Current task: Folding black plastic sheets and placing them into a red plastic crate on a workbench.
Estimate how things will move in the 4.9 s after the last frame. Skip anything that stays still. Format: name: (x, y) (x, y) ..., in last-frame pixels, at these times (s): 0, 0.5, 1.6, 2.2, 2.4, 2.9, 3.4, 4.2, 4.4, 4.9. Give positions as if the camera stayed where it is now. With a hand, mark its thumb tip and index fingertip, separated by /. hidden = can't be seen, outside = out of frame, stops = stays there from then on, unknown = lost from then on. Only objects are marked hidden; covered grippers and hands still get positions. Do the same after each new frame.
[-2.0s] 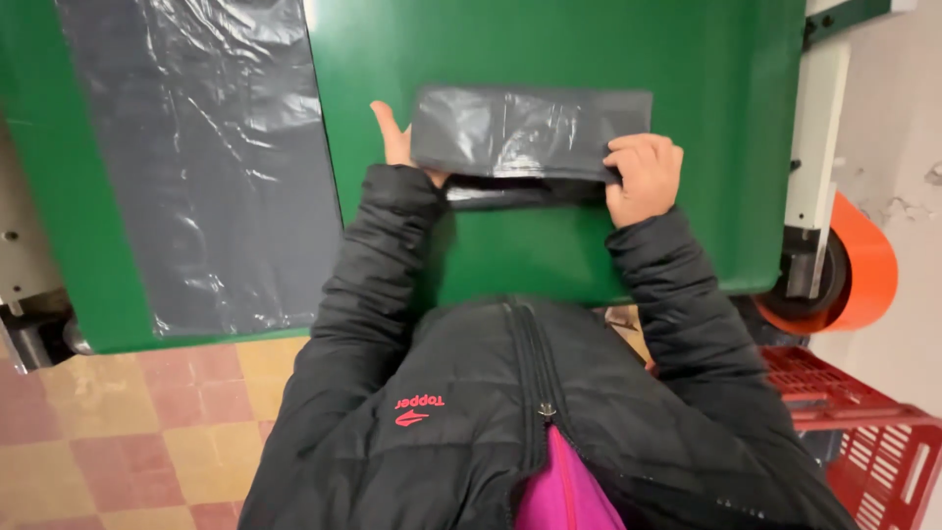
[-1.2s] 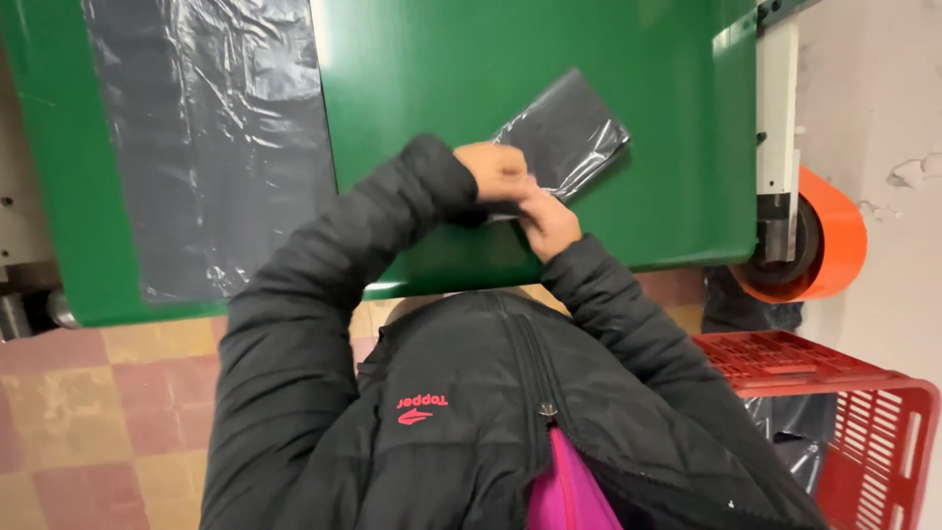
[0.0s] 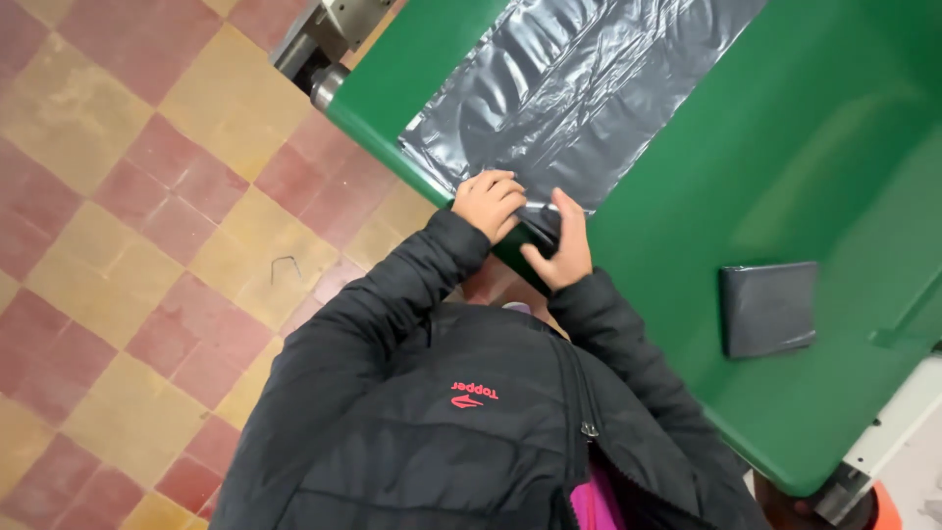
black plastic sheet: (574, 91) (590, 143) (583, 120) (586, 132) (581, 141) (581, 181) (586, 182) (693, 244) (684, 241) (698, 283)
left hand: (515, 226)/(520, 203) (473, 183)/(484, 172) (625, 58)/(626, 47) (547, 119)/(550, 65) (536, 138)/(537, 133) (595, 135)/(575, 149) (636, 140)/(624, 121) (743, 227)/(735, 209) (742, 237)/(737, 208) (794, 358)/(821, 358)
right hand: (530, 246)/(558, 195) (623, 284)/(624, 276) (689, 64)/(701, 50) (643, 179)/(643, 171) (620, 187)/(624, 165) (593, 221)/(601, 202) (603, 222)/(611, 215) (753, 273)/(794, 285) (741, 273)/(782, 286) (772, 366)/(831, 359)

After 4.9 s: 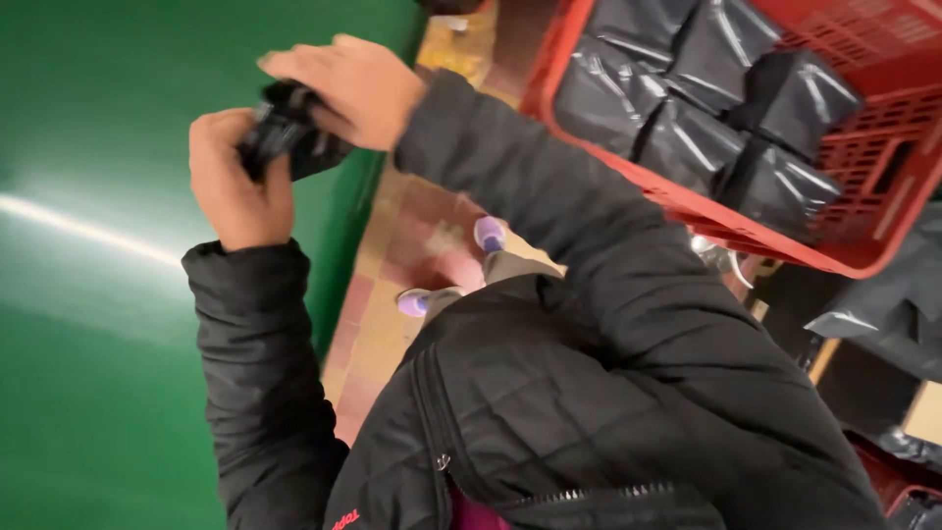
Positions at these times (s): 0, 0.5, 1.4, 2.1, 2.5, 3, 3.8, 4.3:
black plastic sheet: (294, 130) (691, 121) hidden hidden hidden hidden hidden hidden
black plastic sheet: hidden hidden hidden outside outside outside (19, 110) outside
left hand: (278, 143)/(252, 123) (375, 211)/(354, 192) (356, 239)/(339, 229) (290, 216)/(289, 235) (296, 197)/(232, 157) (252, 219)/(246, 217) outside (68, 114)/(104, 62)
right hand: (323, 125)/(268, 54) (712, 120)/(712, 100) (693, 172)/(718, 192) (240, 7)/outside outside outside outside outside

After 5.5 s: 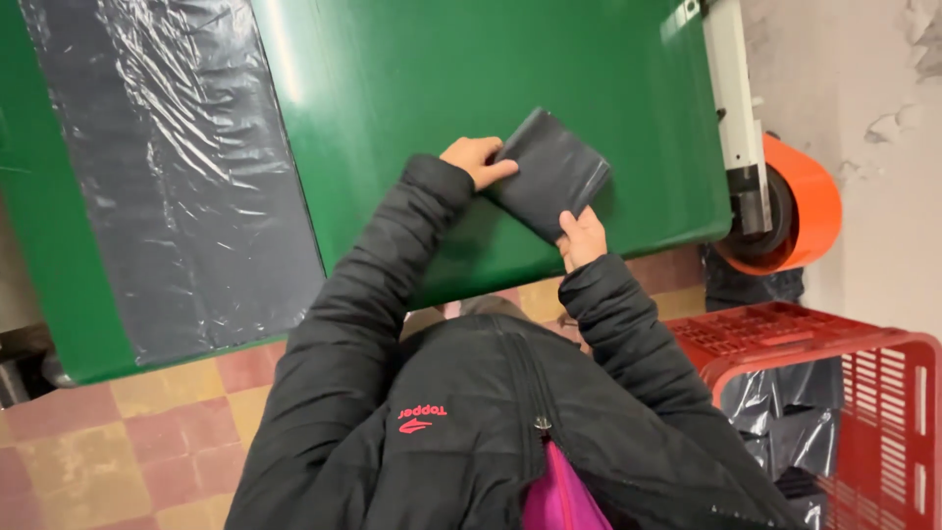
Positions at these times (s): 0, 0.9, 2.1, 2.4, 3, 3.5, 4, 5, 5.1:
black plastic sheet: (549, 174) (540, 210) (540, 210) (540, 210) (540, 210) (540, 210) (540, 210) hidden hidden
black plastic sheet: (180, 169) (180, 169) (259, 179) (259, 177) (296, 188) (291, 201) (369, 205) (520, 167) (511, 168)
left hand: (514, 152)/(504, 159) (270, 323)/(246, 300) (166, 113)/(155, 114) (247, 156)/(221, 134) (168, 165)/(230, 154) (255, 259)/(247, 249) (308, 177)/(327, 208) (487, 135)/(475, 131) (484, 139)/(469, 137)
right hand: (562, 211)/(559, 191) (320, 327)/(278, 282) (303, 101)/(295, 63) (329, 95)/(327, 71) (351, 205)/(342, 203) (341, 235)/(325, 216) (385, 255)/(382, 244) (542, 172)/(574, 160) (532, 176)/(566, 160)

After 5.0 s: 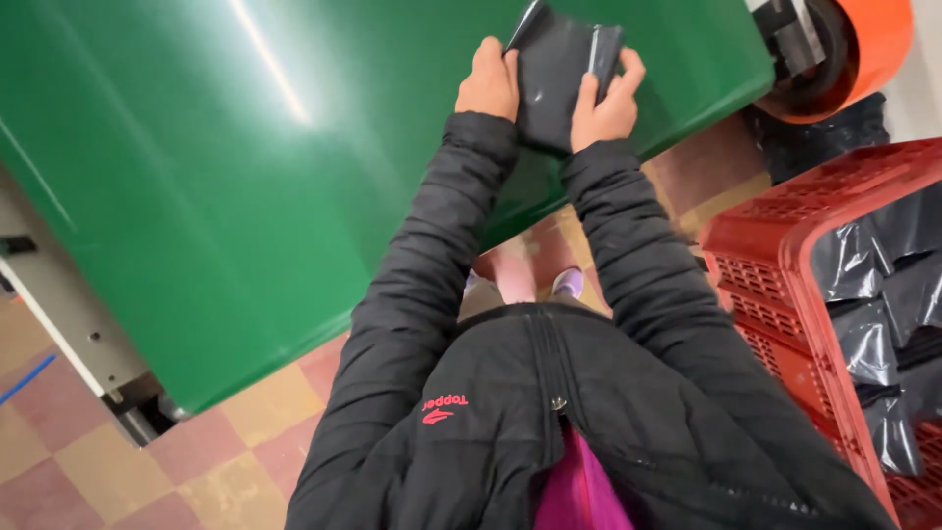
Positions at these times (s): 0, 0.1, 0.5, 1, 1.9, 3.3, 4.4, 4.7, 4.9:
black plastic sheet: (559, 77) (550, 81) (545, 94) (634, 198) (785, 394) hidden hidden hidden hidden
black plastic sheet: hidden hidden hidden hidden hidden (547, 20) (522, 13) (518, 59) (523, 49)
left hand: (512, 51)/(497, 52) (510, 57)/(494, 61) (522, 84)/(491, 70) (611, 196)/(620, 175) (715, 306)/(736, 301) (554, 241)/(546, 201) (508, 216)/(505, 203) (427, 99)/(423, 87) outside
right hand: (588, 74)/(626, 45) (578, 83)/(615, 49) (565, 111)/(606, 69) (627, 213)/(683, 145) (804, 417)/(859, 420) (671, 161)/(702, 136) (718, 121)/(696, 99) (674, 46)/(663, 28) outside

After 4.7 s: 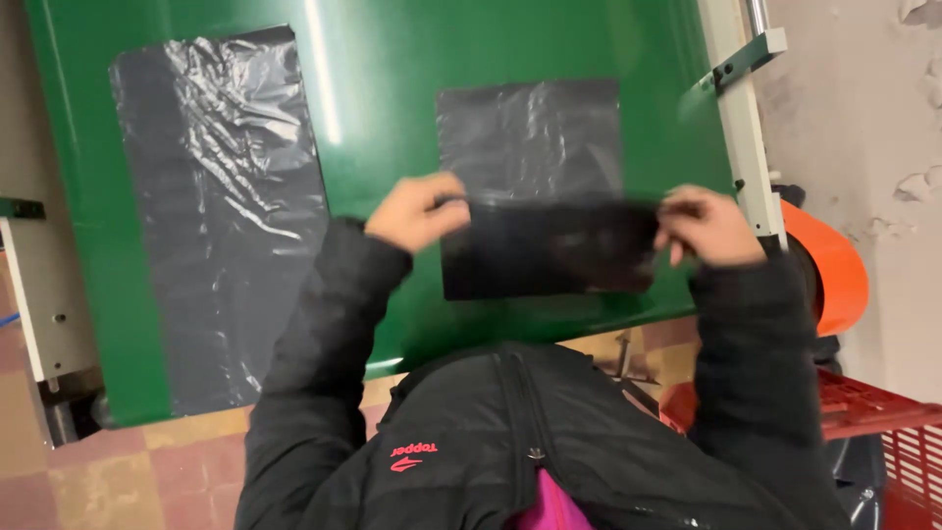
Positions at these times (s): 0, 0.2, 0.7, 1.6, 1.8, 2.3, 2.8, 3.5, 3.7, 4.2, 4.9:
black plastic sheet: (540, 199) (537, 185) (535, 183) (556, 207) (565, 208) (582, 226) (575, 250) (583, 286) stops
black plastic sheet: (224, 218) (224, 218) (224, 218) (224, 218) (224, 218) (224, 218) (224, 218) (229, 331) (250, 332) (333, 244) (314, 255)
left hand: (465, 214)/(463, 204) (453, 117)/(440, 109) (514, 153)/(504, 128) (507, 258)/(488, 224) (516, 260)/(512, 252) (529, 195)/(534, 214) (437, 324)/(407, 278) (246, 438)/(242, 427) (219, 409)/(223, 395) (249, 176)/(239, 173) (215, 228)/(285, 214)
right hand: (664, 220)/(656, 205) (611, 122)/(618, 111) (584, 116)/(598, 87) (625, 231)/(619, 222) (592, 247)/(586, 227) (591, 262)/(587, 239) (576, 299)/(593, 275) (356, 411)/(344, 405) (399, 374)/(400, 366) (367, 171)/(365, 149) (365, 250)/(352, 244)

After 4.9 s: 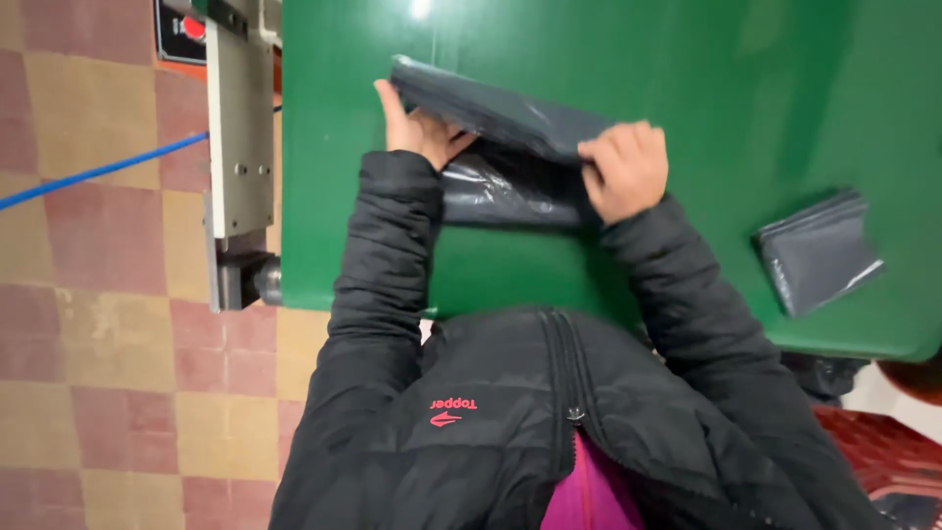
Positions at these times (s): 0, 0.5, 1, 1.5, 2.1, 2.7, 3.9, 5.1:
black plastic sheet: (508, 147) (516, 167) (543, 176) (534, 162) (713, 161) (686, 144) outside hidden
left hand: (383, 82)/(451, 84) (452, 217)/(448, 183) (506, 179)/(506, 193) (543, 144)/(521, 126) (738, 139)/(727, 112) (716, 117)/(691, 99) (682, 395)/(715, 384) (624, 379)/(644, 356)
right hand: (590, 158)/(587, 147) (581, 223)/(575, 210) (521, 253)/(516, 238) (564, 197)/(555, 197) (768, 181)/(797, 169) (755, 157)/(811, 142) outside outside

